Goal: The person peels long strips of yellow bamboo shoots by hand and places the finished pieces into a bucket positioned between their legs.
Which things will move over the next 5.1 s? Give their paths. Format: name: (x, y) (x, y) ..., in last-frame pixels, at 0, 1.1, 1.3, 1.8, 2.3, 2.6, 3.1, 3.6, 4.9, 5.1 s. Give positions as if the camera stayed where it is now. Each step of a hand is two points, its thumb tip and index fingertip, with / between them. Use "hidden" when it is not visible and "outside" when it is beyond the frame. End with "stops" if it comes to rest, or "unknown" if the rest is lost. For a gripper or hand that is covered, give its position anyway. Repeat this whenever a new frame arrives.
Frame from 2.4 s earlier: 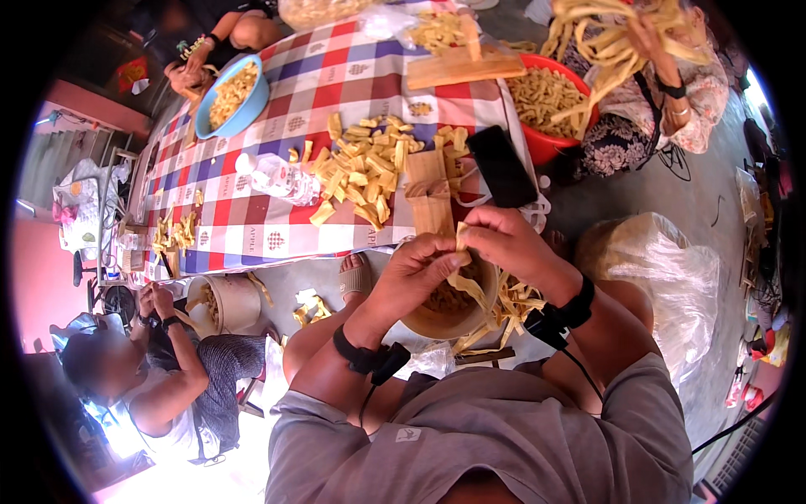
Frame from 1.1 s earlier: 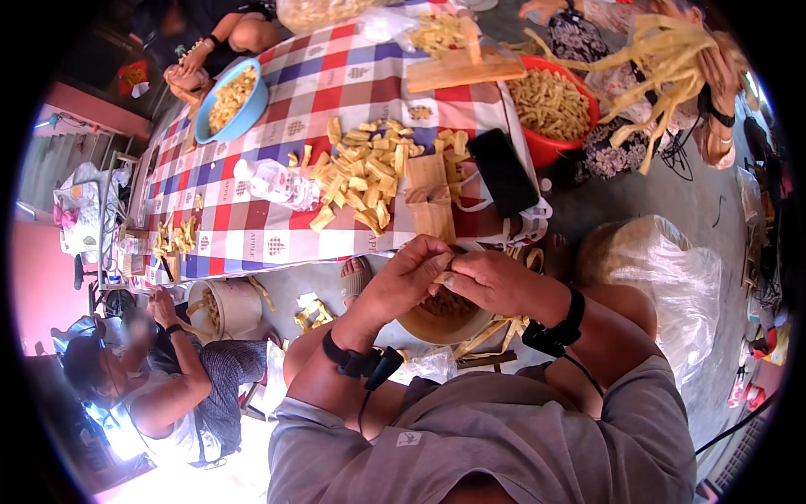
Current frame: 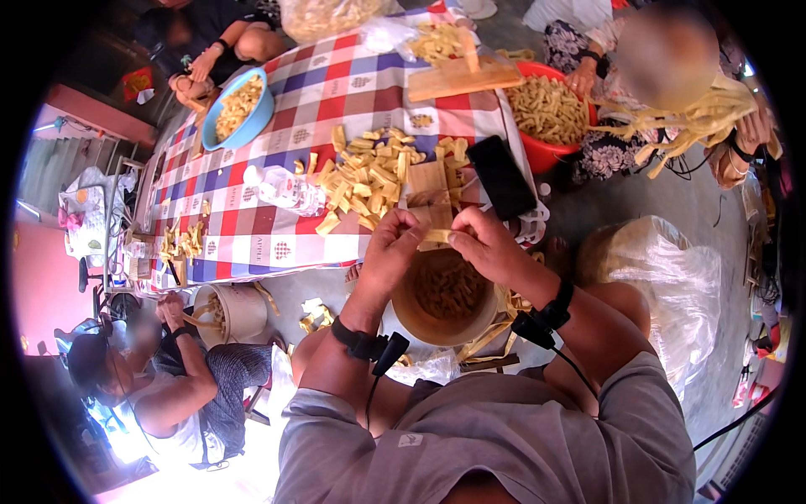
long yellow strip: (437, 236) (474, 254) (462, 253) (448, 249) (462, 247) (450, 243) (433, 267) (451, 251) (460, 249) (453, 256)
left hand: (420, 227)/(417, 226) (429, 244)/(432, 243) (468, 276)/(462, 227) (427, 257)/(423, 250) (430, 269)/(456, 262) (437, 261)/(454, 244) (429, 259)/(449, 257) (431, 264)/(447, 260) (446, 267)/(464, 277) (435, 258)/(456, 258)
right hand: (451, 237)/(456, 234) (460, 234)/(458, 226) (460, 234)/(458, 228) (465, 250)/(468, 240) (482, 243)/(474, 244) (470, 247)/(453, 245) (441, 262)/(439, 245) (472, 250)/(466, 238) (469, 221)/(474, 221) (451, 242)/(452, 251)

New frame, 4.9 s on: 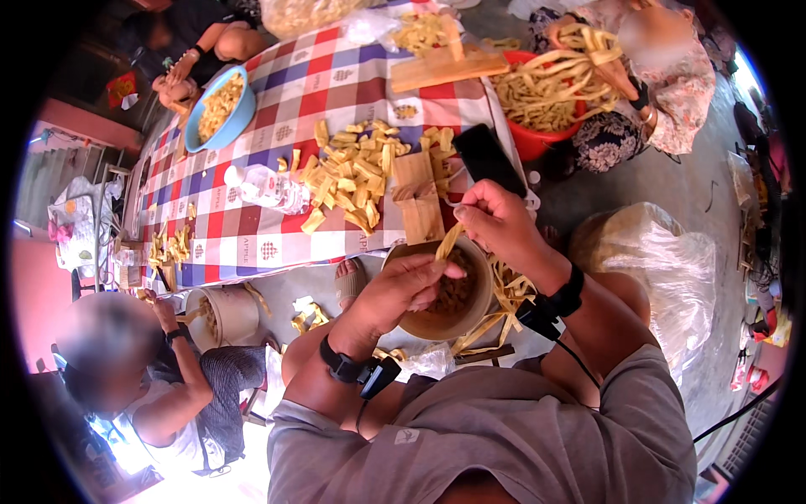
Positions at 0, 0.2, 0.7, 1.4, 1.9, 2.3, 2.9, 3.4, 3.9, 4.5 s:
long yellow strip: (448, 242) (442, 249) (453, 262) (437, 238) (449, 266) (434, 252) (448, 242) (442, 248) (431, 253) (427, 268)
left hand: (435, 260)/(454, 271) (423, 252)/(445, 251) (438, 261)/(452, 245) (440, 254)/(443, 244) (449, 257)/(463, 247) (428, 248)/(427, 236) (434, 256)/(431, 214) (443, 259)/(449, 247) (408, 239)/(412, 231) (419, 240)/(420, 234)
right hand: (457, 212)/(463, 212) (439, 235)/(441, 244) (436, 249)/(429, 274) (451, 245)/(446, 232) (458, 250)/(445, 226) (446, 255)/(440, 213) (461, 216)/(464, 223) (445, 242)/(449, 237) (451, 252)/(456, 260) (438, 274)/(452, 279)

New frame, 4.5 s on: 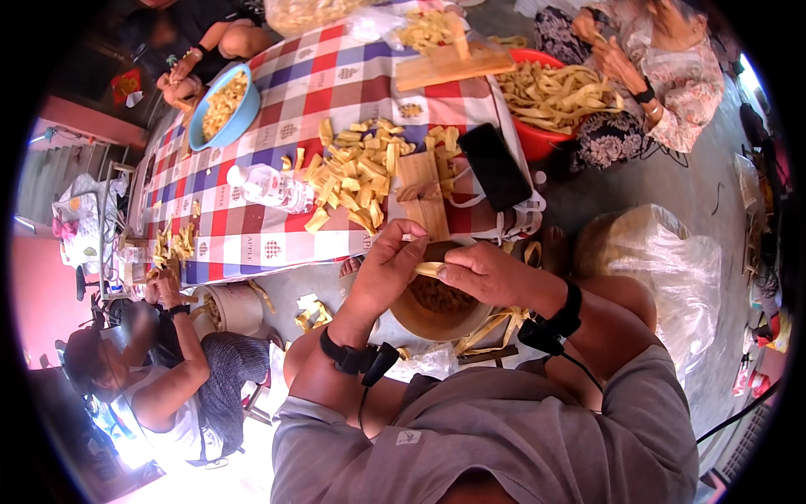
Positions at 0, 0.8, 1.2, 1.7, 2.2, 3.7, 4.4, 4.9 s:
long yellow strip: (429, 270) (428, 217) (434, 221) (453, 214) (455, 233) (450, 263) (440, 253) (441, 249)
left hand: (422, 241)/(423, 235) (409, 217)/(407, 214) (409, 218)/(407, 214) (438, 255)/(444, 258) (441, 263)/(450, 263) (444, 271)/(457, 246) (433, 254)/(438, 232) (440, 252)/(446, 243)
right hand: (441, 276)/(455, 281) (447, 215)/(450, 213) (450, 217)/(454, 214) (452, 230)/(453, 222) (471, 212)/(469, 214) (447, 254)/(437, 278) (452, 247)/(464, 241) (453, 247)/(448, 235)

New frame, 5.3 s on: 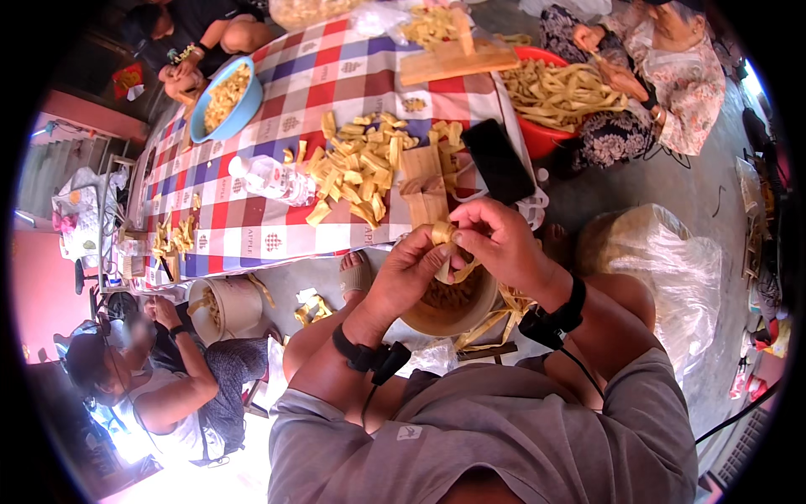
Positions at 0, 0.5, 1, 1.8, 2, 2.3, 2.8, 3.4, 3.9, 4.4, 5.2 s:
long yellow strip: (447, 246) (447, 247) (435, 244) (455, 244) (460, 256) (444, 242) (434, 253) (429, 265) (431, 232) (432, 209) (449, 212)
left hand: (450, 245)/(459, 240) (448, 248)/(454, 245) (430, 246)/(428, 231) (444, 262)/(445, 226) (457, 264)/(464, 249) (447, 248)/(451, 238) (424, 237)/(427, 227) (422, 238)/(427, 233) (412, 215)/(411, 211) (415, 208)/(412, 207) (458, 269)/(463, 266)
right hand: (460, 237)/(454, 227) (452, 242)/(444, 219) (447, 241)/(443, 220) (468, 208)/(472, 223) (454, 228)/(463, 239) (453, 226)/(454, 224) (452, 267)/(462, 261) (444, 274)/(459, 273) (449, 235)/(459, 236) (452, 205)/(454, 200) (455, 223)/(446, 207)

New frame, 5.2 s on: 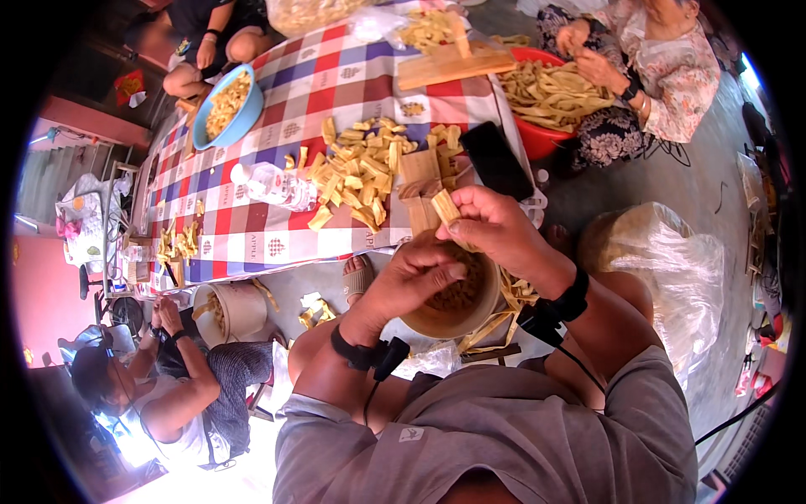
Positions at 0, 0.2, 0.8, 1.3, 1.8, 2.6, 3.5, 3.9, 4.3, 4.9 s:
long yellow strip: (448, 214) (460, 232) (438, 254) (426, 260) (437, 277) (457, 272) (443, 249) (442, 249) (447, 251) (433, 254)
left hand: (458, 271)/(463, 268) (467, 285)/(473, 281) (420, 232)/(446, 236) (412, 234)/(439, 237) (431, 253)/(450, 256) (454, 269)/(454, 250) (440, 249)/(446, 237) (441, 252)/(446, 239) (447, 252)/(458, 247) (432, 248)/(425, 239)
right hand: (454, 225)/(446, 209) (459, 216)/(456, 205) (455, 247)/(457, 245) (446, 272)/(448, 264) (436, 248)/(433, 240) (445, 246)/(437, 270) (450, 248)/(455, 235) (455, 242)/(454, 227) (457, 252)/(444, 223) (445, 245)/(441, 219)

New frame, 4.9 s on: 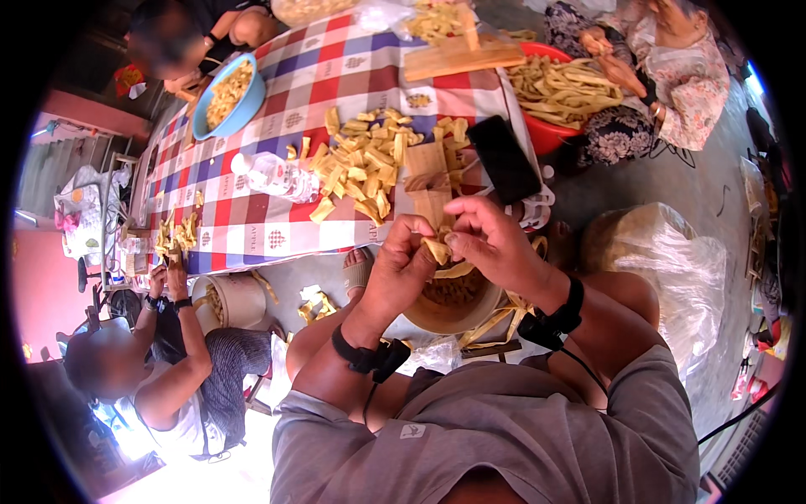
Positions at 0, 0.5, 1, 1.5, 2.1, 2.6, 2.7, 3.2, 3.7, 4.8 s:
long yellow strip: (440, 249) (463, 231) (453, 256) (436, 229) (433, 274) (432, 264) (432, 263) (435, 228) (438, 205) (474, 225)
left hand: (438, 243)/(431, 234) (443, 252)/(440, 209) (459, 259)/(465, 247) (410, 230)/(410, 219) (440, 245)/(449, 242) (431, 236)/(437, 234) (430, 233)/(434, 230) (416, 209)/(415, 209) (420, 206)/(419, 204) (428, 221)/(431, 213)
right hand: (451, 240)/(448, 213) (483, 192)/(480, 198) (451, 237)/(451, 233) (463, 230)/(469, 250) (447, 277)/(454, 272) (445, 268)/(457, 265) (446, 266)/(460, 267) (455, 230)/(460, 225) (456, 203)/(461, 198) (483, 226)/(484, 218)

